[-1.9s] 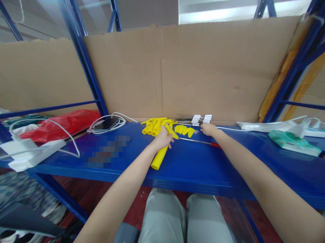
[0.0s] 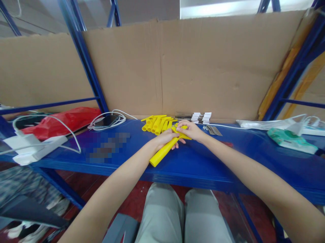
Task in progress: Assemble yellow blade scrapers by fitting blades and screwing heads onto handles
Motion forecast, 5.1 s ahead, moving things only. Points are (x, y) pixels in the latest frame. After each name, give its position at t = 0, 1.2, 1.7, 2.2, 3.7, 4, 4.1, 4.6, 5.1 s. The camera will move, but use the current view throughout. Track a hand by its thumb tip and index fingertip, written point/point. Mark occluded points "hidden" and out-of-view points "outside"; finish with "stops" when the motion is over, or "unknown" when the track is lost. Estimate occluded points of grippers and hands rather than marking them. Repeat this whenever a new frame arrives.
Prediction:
right hand: (176, 128)/(178, 130) (175, 133)/(180, 129) (175, 133)/(181, 129) (177, 134)/(182, 129) (181, 132)/(179, 133) (180, 132)/(177, 133) (180, 132)/(178, 133) (180, 132)/(179, 135) (183, 132)/(181, 135)

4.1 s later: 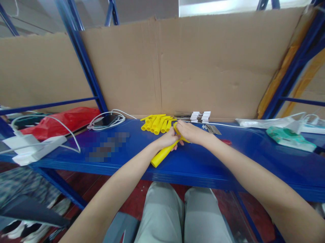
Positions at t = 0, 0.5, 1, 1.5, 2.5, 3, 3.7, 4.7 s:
yellow blade scraper: (168, 149) (169, 149) (168, 150) (168, 150) (167, 149) (167, 150) (164, 149) (160, 147)
red-handled screwdriver: (227, 142) (227, 142) (227, 142) (227, 142) (227, 142) (227, 142) (211, 139) (205, 133)
left hand: (182, 136)/(183, 135) (183, 138)/(183, 137) (183, 136)/(181, 134) (183, 137)/(182, 135) (183, 134)/(181, 130) (183, 134)/(180, 130) (181, 130)/(176, 127) (171, 132)/(169, 126)

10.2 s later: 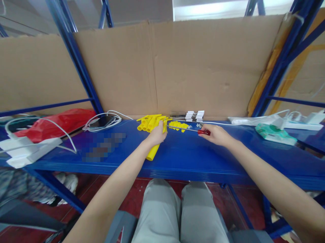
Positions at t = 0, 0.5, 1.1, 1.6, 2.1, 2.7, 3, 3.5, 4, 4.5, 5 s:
yellow blade scraper: (155, 148) (155, 147) (155, 148) (155, 147) (155, 147) (161, 142) (163, 134) (173, 122) (168, 122) (164, 123) (165, 123)
red-handled screwdriver: (197, 131) (197, 132) (196, 133) (197, 134) (199, 137) (198, 137) (199, 136) (197, 137) stops
left hand: (165, 132)/(164, 125) (165, 132)/(164, 125) (165, 132)/(165, 125) (165, 132)/(165, 127) (166, 133)/(166, 128) (169, 132)/(164, 124) (169, 127)/(163, 119) (175, 116)/(172, 108) unknown
right hand: (200, 134)/(201, 133) (199, 134)/(201, 134) (199, 135)/(201, 135) (198, 137)/(201, 137) (201, 139)/(203, 139) (200, 139)/(200, 137) (200, 139)/(200, 136) (173, 119)/(175, 122) (169, 118)/(170, 118) (181, 118)/(180, 118) (180, 118)/(177, 116)

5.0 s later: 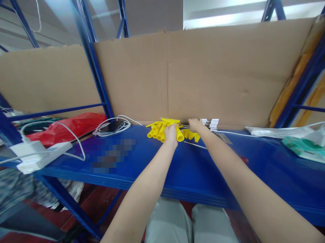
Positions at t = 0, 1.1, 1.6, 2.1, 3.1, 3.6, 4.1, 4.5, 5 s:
yellow blade scraper: (177, 131) (177, 130) (176, 131) (175, 132) (185, 133) (190, 134) (196, 137) (200, 139) (203, 142)
black and white packaging card: hidden (193, 113) (191, 123) (192, 121) (186, 129) (186, 127) (189, 125) (190, 125) (193, 123)
right hand: (192, 125)/(188, 123) (198, 113)/(199, 114) (198, 121)/(199, 120) (199, 121)/(203, 123) (192, 125)/(198, 128) (195, 123)/(199, 127) (197, 122)/(200, 126) (198, 122)/(200, 125) (202, 122)/(202, 125)

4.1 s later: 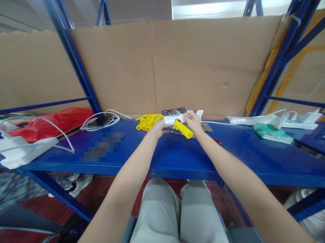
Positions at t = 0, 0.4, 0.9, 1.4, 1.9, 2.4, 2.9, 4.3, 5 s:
yellow blade scraper: (181, 128) (184, 129) (187, 131) (189, 134) (188, 136) (188, 134) (182, 135) (176, 136) (181, 138)
black and white packaging card: (174, 117) (175, 116) (178, 115) (179, 116) (181, 115) (185, 114) (181, 115) (172, 119) (173, 119)
left hand: (170, 119)/(173, 118) (174, 120)/(175, 117) (174, 119)/(177, 117) (173, 118)/(176, 116) (171, 110)/(174, 115) (184, 119)/(185, 123) (181, 117)/(181, 121) (172, 121)/(175, 122) (174, 121)/(175, 122)
right hand: (181, 114)/(184, 117) (182, 113)/(184, 116) (186, 113)/(186, 116) (187, 113)/(187, 117) (189, 114)/(188, 116) (192, 113)/(191, 115) (188, 115)/(190, 112) (180, 120)/(178, 117) (175, 132)/(172, 121)

